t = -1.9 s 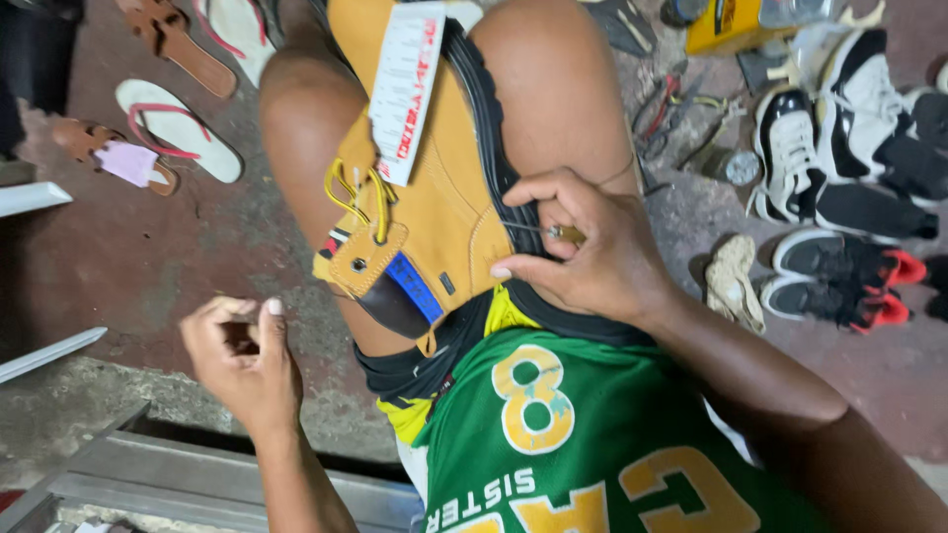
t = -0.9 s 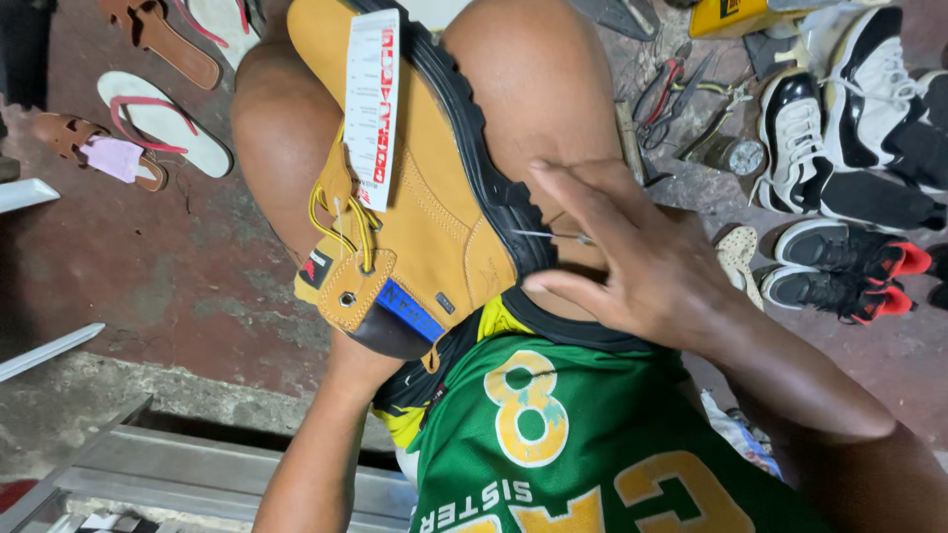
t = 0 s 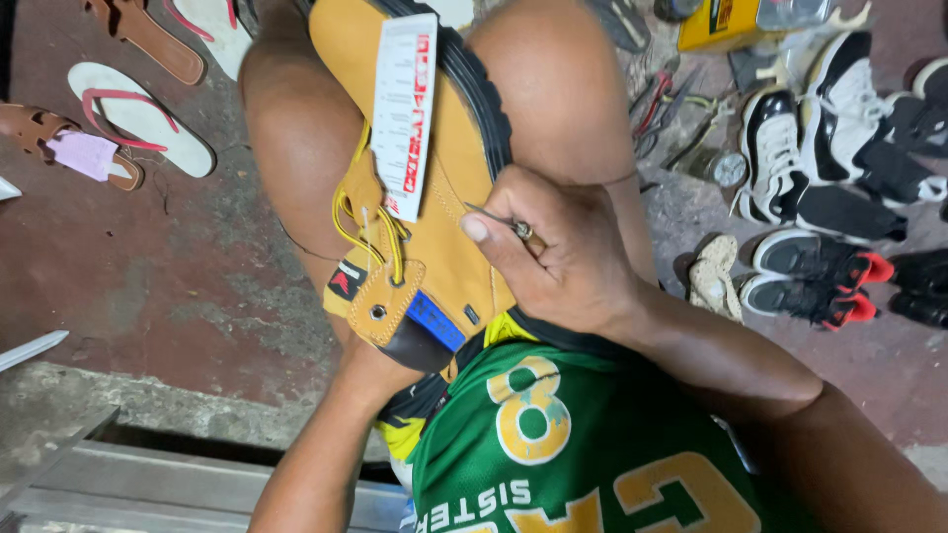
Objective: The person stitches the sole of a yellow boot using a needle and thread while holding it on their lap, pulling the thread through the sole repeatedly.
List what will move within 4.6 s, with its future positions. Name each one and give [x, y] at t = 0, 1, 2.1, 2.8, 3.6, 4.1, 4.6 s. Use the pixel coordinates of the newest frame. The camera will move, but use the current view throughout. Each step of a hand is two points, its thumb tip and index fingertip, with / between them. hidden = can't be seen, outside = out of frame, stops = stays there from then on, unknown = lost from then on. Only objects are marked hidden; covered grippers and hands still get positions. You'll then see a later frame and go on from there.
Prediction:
yellow work boot: [418, 185] [436, 184] [429, 189] [431, 201] [436, 221] [432, 203] [434, 204]
stitching awl: [518, 228] [625, 265] hidden [563, 245] [585, 242] [569, 244] [577, 247]
black thread: [615, 181] [605, 197] [613, 186] [523, 262] [365, 393] hidden hidden
left hand: [460, 316]/[451, 264] [452, 314]/[440, 256] [456, 331]/[438, 262] [289, 382]/[307, 377] [337, 232]/[312, 212] [427, 342]/[411, 329] [403, 363]/[400, 341]
right hand: [473, 222]/[506, 233] [628, 255]/[605, 232] [572, 264]/[545, 233] [550, 254]/[568, 239] [561, 258]/[562, 235] [550, 256]/[557, 238] [552, 256]/[566, 244]

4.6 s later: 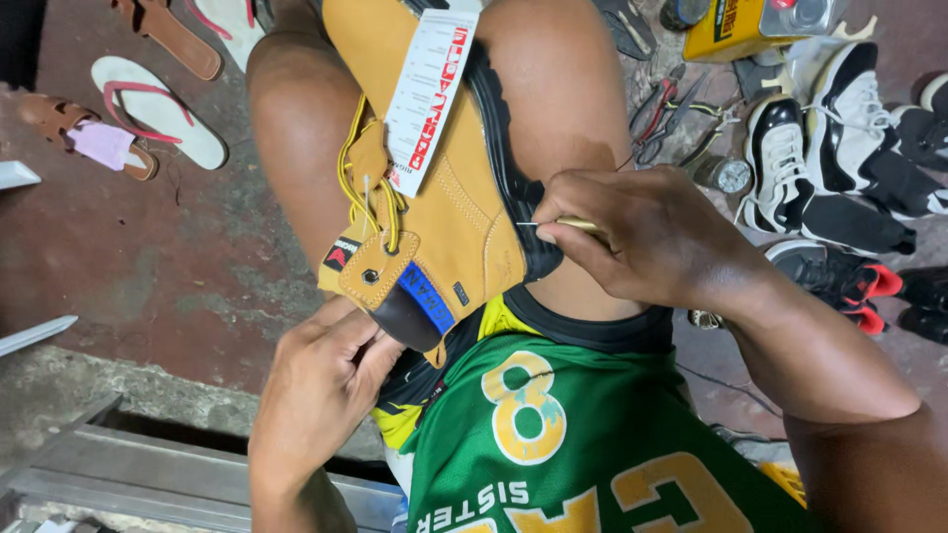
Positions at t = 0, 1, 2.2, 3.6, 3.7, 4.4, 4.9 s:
yellow work boot: [432, 178] [438, 184] [427, 185] [472, 147] [460, 156] [442, 158] [449, 159]
stitching awl: [569, 224] [539, 226] [566, 200] [646, 245] [673, 250] hidden hidden
black thread: hidden hidden [546, 208] [583, 252] [601, 254] [616, 186] [573, 269]
left hand: [396, 334]/[395, 313] [450, 300]/[428, 234] [443, 293]/[424, 238] [534, 256]/[529, 199] [535, 268]/[533, 188] [586, 287]/[515, 155] [589, 272]/[521, 144]
right hand: [545, 232]/[558, 221] [556, 241]/[558, 224] [534, 236]/[620, 206] [604, 267]/[619, 245] [624, 275]/[638, 258] [856, 88]/[866, 68] [603, 249]/[591, 210]

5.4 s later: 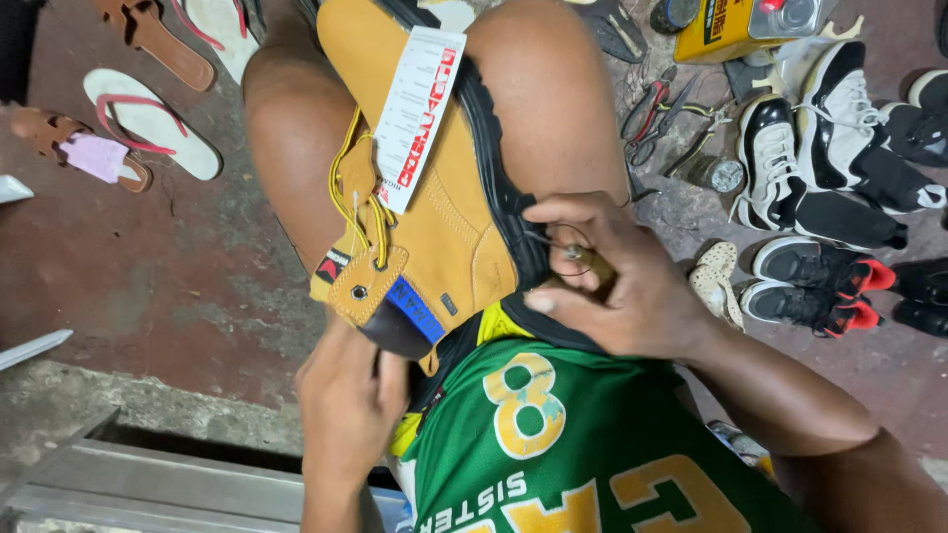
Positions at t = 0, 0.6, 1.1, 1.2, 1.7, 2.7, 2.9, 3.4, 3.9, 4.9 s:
yellow work boot: [422, 185] [418, 187] [427, 185] [423, 192] [427, 189] [406, 172] [400, 171] [431, 171] [430, 172] [417, 174]
stitching awl: [575, 253] [541, 237] [558, 243] [581, 255] [589, 235] [501, 187] [491, 169] [670, 103] [577, 239] hidden
black thread: [570, 230] [331, 321] [555, 218] [569, 255] [574, 243] [599, 167] [599, 170] [597, 177] [596, 184] [543, 182]
left hand: [389, 338]/[385, 312] [263, 342]/[253, 396] [405, 318]/[405, 290] [423, 315]/[419, 274] [431, 299]/[407, 255] [441, 302]/[425, 262] [438, 297]/[424, 260] [439, 301]/[425, 248] [444, 312]/[418, 250] [437, 305]/[429, 248]
right hand: [537, 299]/[542, 213] [485, 285]/[507, 202] [518, 295]/[529, 180] [551, 303]/[554, 185] [548, 272]/[575, 227] [451, 173]/[491, 197] [446, 155]/[483, 185] [671, 116]/[640, 117] [573, 242]/[549, 211] [499, 224]/[504, 215]

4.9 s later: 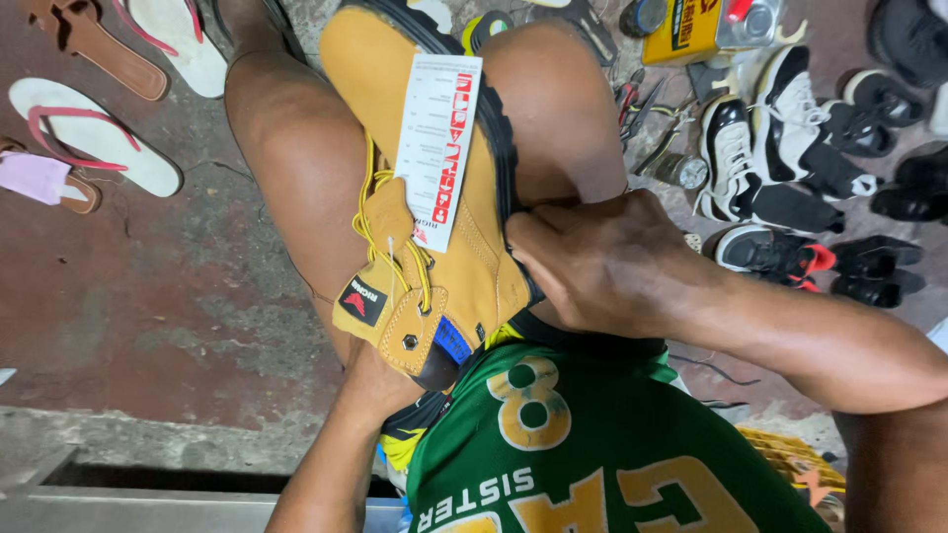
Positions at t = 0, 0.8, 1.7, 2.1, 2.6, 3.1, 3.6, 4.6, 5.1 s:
yellow work boot: [437, 200] [467, 230] [456, 208] [443, 205] [443, 197] [448, 203] [445, 203] [495, 179] [468, 189]
stitching awl: hidden [563, 265] [556, 252] [546, 242] [543, 242] [541, 242] [623, 207] [603, 253] [582, 274]
black thread: [560, 200] [358, 339] hidden hidden hidden hidden [580, 220] [564, 258] [541, 283]
left hand: [456, 326]/[446, 270] [246, 399]/[239, 383] [364, 353]/[381, 354] [445, 308]/[427, 266] [447, 307]/[426, 247] [445, 304]/[428, 257] [443, 317]/[428, 276] [544, 278]/[536, 233] [565, 295]/[542, 187]
right hand: [535, 255]/[541, 248] [563, 277]/[568, 262] [569, 268]/[568, 253] [563, 257]/[555, 242] [564, 256]/[558, 241] [539, 262]/[572, 241] [606, 237]/[681, 217] [590, 274]/[605, 243] [556, 287]/[563, 267]

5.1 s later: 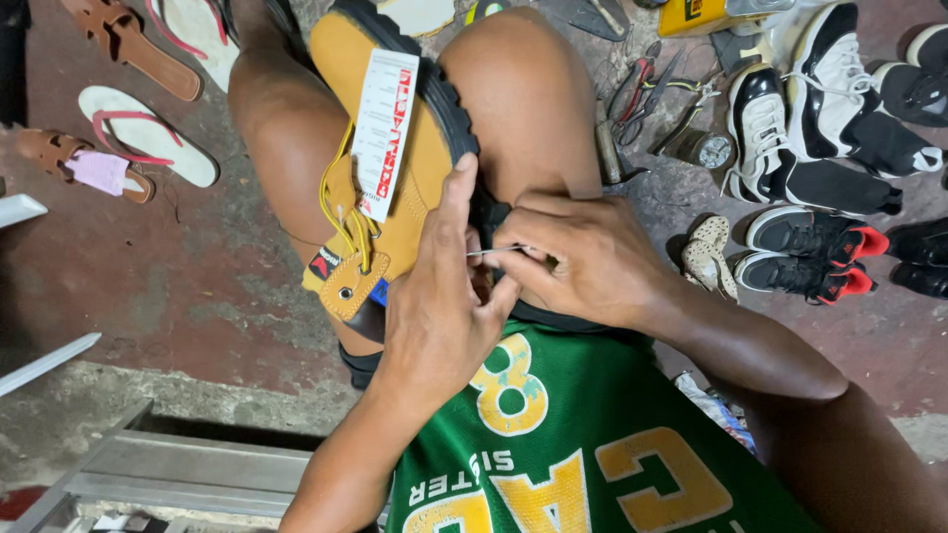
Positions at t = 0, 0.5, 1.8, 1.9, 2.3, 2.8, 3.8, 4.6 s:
yellow work boot: [400, 170] [397, 173] [411, 187] [410, 190] [397, 190] [406, 189] [413, 188] [436, 185]
stitching awl: [527, 252] [710, 98] [574, 236] [545, 241] [516, 227] [522, 226] [587, 226] [535, 216]
black thread: [481, 259] [563, 223] [533, 215] [578, 179] [567, 170] [571, 164] [556, 274] hidden
left hand: [512, 271]/[458, 164] [530, 289]/[462, 157] [346, 351]/[354, 330] [375, 327]/[374, 307] [340, 312]/[325, 350] [370, 320]/[365, 293] [411, 286]/[397, 261] [451, 275]/[431, 237]
right hand: [503, 264]/[509, 244] [716, 113]/[727, 97] [543, 269]/[529, 198] [506, 285]/[505, 202] [459, 275]/[475, 193] [473, 273]/[487, 173] [545, 230]/[557, 230] [540, 225]/[539, 225]

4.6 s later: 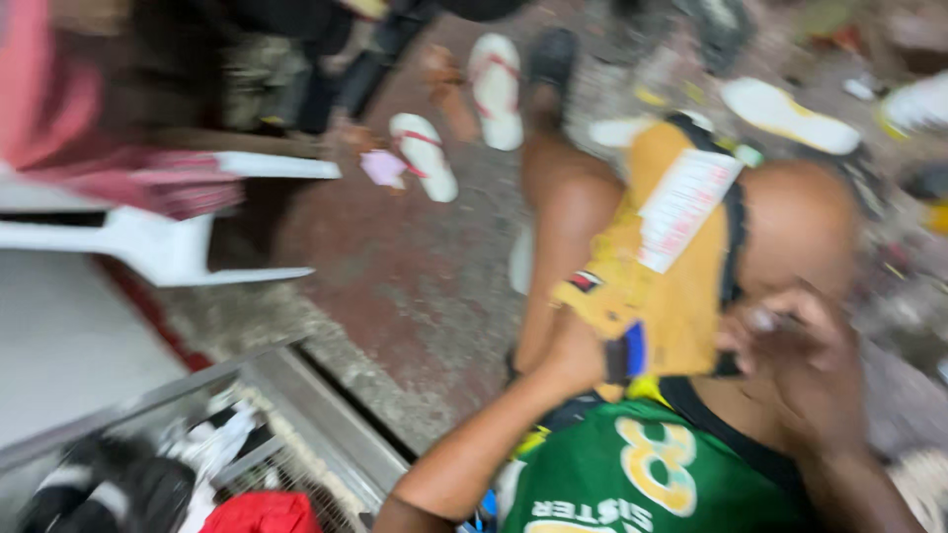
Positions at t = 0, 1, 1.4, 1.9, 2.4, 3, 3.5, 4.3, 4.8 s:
yellow work boot: [670, 259] [656, 263] [651, 243] [642, 247] [643, 255] [654, 241] [653, 247] [654, 253] [658, 263]
stitching awl: [761, 320] [795, 340] [763, 280] [728, 271] [858, 287] [742, 310] [744, 307] [749, 303] [749, 312]
black thread: hidden [734, 389] [812, 276] [804, 299] [774, 346] [785, 282] [796, 281] [514, 288] [805, 274]
left hand: [642, 334]/[640, 296] [613, 352]/[620, 306] [613, 331]/[615, 291] [605, 344]/[617, 304] [607, 331]/[614, 286] [602, 334]/[609, 284] [603, 339]/[614, 285] [433, 342]/[435, 348] [587, 327]/[583, 321]
right hand: [765, 328]/[759, 329] [805, 320]/[789, 328] [738, 269]/[734, 288] [697, 241]/[705, 267] [866, 315]/[856, 295] [758, 332]/[745, 298] [716, 339]/[724, 295] [723, 305]/[733, 293] [723, 314]/[735, 305]

